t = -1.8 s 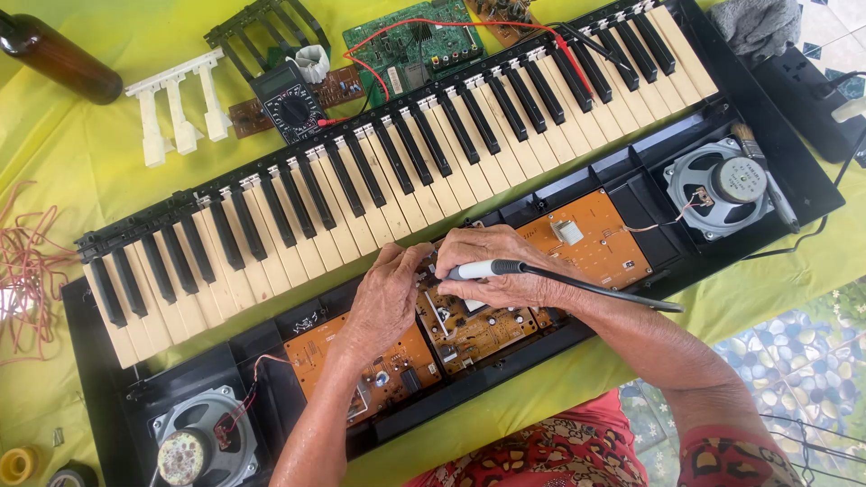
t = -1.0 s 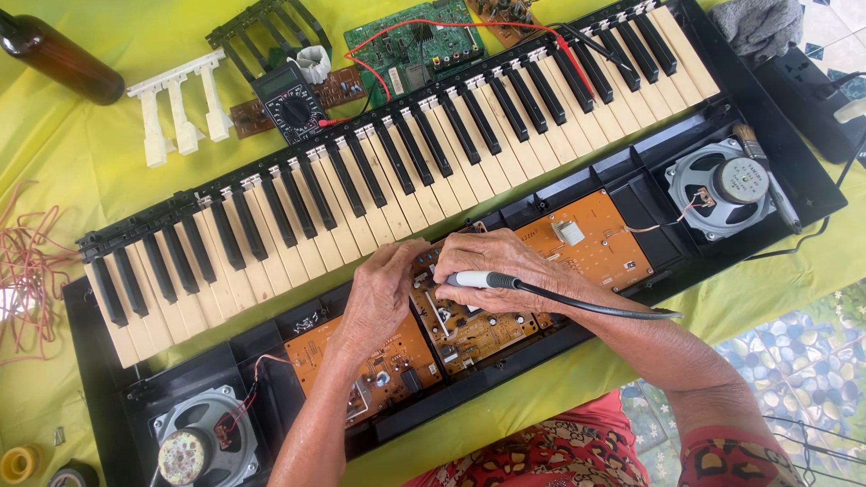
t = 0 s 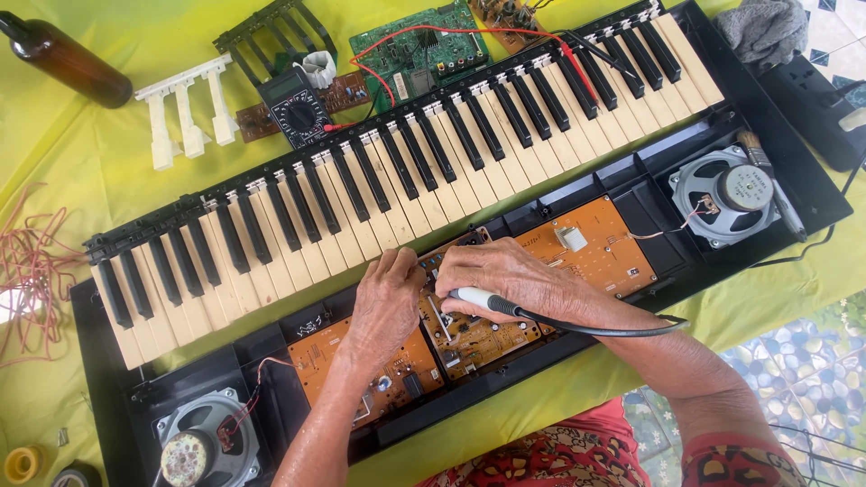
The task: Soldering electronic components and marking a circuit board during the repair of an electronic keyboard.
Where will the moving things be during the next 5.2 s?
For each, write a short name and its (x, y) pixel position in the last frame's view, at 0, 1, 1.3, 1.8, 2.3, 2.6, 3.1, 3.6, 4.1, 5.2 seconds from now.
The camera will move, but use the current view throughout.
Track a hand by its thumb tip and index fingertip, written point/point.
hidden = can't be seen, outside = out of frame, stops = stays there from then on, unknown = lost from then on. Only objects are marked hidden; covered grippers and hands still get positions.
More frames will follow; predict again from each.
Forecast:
white and grey corded soldering iron: (478, 298) (484, 268) (482, 270) (475, 279) (514, 261) (483, 280) (476, 286) (482, 294) (483, 275) (484, 280)
right hand: (441, 304)/(443, 299) (438, 270)/(439, 265) (438, 270)/(437, 267) (436, 275)/(435, 271) (451, 272)/(454, 268) (443, 294)/(448, 296) (442, 301)/(449, 303) (452, 306)/(460, 306) (441, 289)/(450, 291) (446, 280)/(452, 290)

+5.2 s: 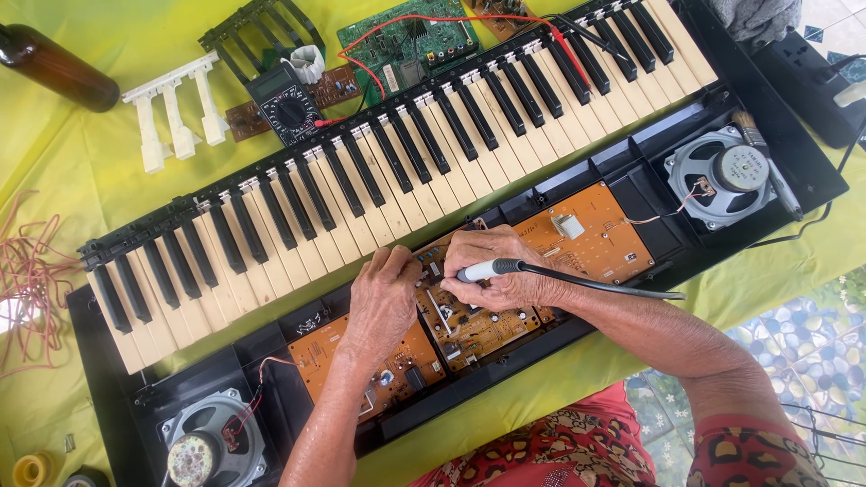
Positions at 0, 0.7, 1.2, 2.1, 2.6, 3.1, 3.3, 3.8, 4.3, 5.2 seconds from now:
white and grey corded soldering iron: (480, 271) (474, 270) (499, 260) (479, 275) (475, 277) (472, 285) (467, 289) (461, 292) (464, 288) (482, 282)
left hand: (403, 275)/(413, 280) (401, 277)/(414, 278) (403, 274)/(413, 277) (399, 268)/(412, 261) (414, 271)/(423, 261) (420, 268)/(426, 262) (421, 267)/(426, 262) (419, 267)/(425, 258) stops
right hand: (442, 273)/(449, 283) (442, 272)/(455, 282) (450, 277)/(462, 284) (445, 295)/(454, 296) (443, 294)/(454, 296) (450, 319)/(457, 320) (447, 325)/(462, 323) (443, 325)/(460, 324) (443, 322)/(456, 323) (454, 306)/(473, 308)

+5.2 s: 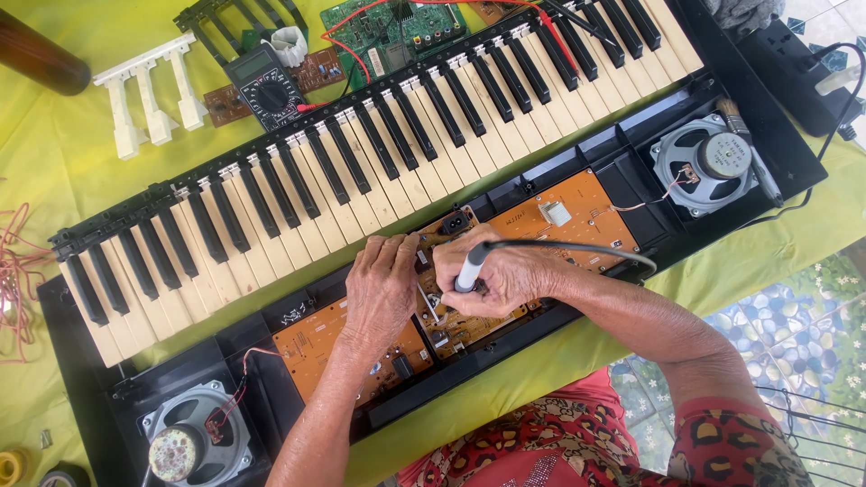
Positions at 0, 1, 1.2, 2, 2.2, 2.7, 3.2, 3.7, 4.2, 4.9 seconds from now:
white and grey corded soldering iron: (470, 269) (522, 197) (508, 202) (507, 200) (534, 212) (551, 180) (532, 197) (527, 204) (507, 197) (522, 188)
left hand: (407, 260)/(414, 242) (433, 264)/(419, 236) (434, 263)/(420, 235) (431, 264)/(417, 238) (440, 267)/(421, 241) (467, 274)/(435, 224) (475, 283)/(438, 222) (482, 302)/(441, 220) (481, 295)/(443, 219) (478, 295)/(444, 219)
right hand: (441, 293)/(460, 296) (488, 201)/(498, 210) (470, 199)/(480, 211) (459, 195)/(476, 204) (477, 244)/(479, 226) (485, 197)/(497, 202) (486, 203)/(495, 211) (483, 217)/(488, 221) (474, 229)/(480, 210) (478, 208)/(489, 199)

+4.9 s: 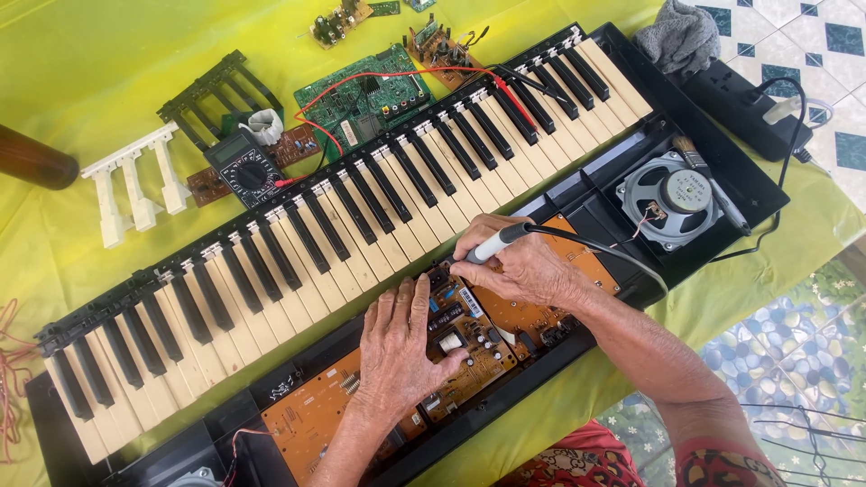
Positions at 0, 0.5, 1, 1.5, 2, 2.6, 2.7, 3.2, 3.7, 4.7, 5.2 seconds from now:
white and grey corded soldering iron: (491, 245) (473, 275) (484, 269) (477, 295) (483, 274) (479, 279) (478, 279) (476, 280) (490, 266) (473, 258) (471, 256)
right hand: (451, 268)/(461, 258) (440, 288)/(449, 275) (446, 276)/(457, 271) (443, 301)/(450, 290) (449, 284)/(460, 282) (437, 293)/(441, 293) (434, 293)/(440, 295) (435, 293)/(438, 293) (453, 272)/(458, 278) (445, 272)/(452, 272) (442, 276)/(454, 265)

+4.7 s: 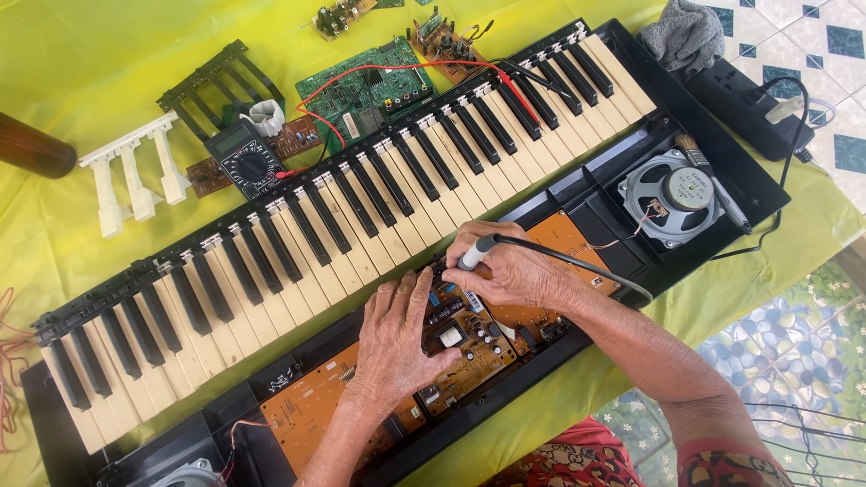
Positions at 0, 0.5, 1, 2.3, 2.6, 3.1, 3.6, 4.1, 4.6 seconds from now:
white and grey corded soldering iron: (474, 253) (472, 251) (504, 230) (469, 247) (470, 249) (485, 245) (496, 241) (487, 245) (475, 253)
right hand: (446, 267)/(453, 267) (442, 271)/(455, 260) (457, 241)/(467, 240) (438, 255)/(443, 254) (440, 252)/(445, 252) (449, 250)/(453, 251) (451, 255)/(458, 259) (450, 255)/(456, 262) (444, 261)/(455, 265)

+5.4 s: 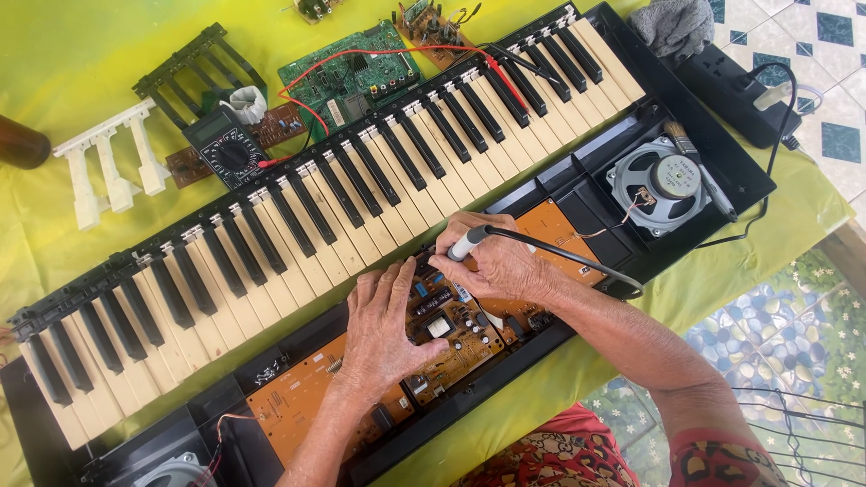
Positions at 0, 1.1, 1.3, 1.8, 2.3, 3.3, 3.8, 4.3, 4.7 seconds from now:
white and grey corded soldering iron: (463, 245) (474, 243) (471, 243) (466, 234) (467, 240) (439, 233) (434, 237) (431, 236) (440, 231)
left hand: (442, 346)/(413, 260) (442, 345)/(413, 260) (442, 346)/(412, 260) (442, 345)/(413, 260) (441, 367)/(387, 276) (385, 310)/(371, 285) (383, 306)/(373, 282) (384, 308)/(378, 283) (384, 309)/(380, 286)
right hand: (430, 251)/(442, 256) (436, 249)/(444, 255) (435, 250)/(443, 256) (434, 245)/(445, 249) (431, 250)/(442, 254) (392, 252)/(398, 255) stops

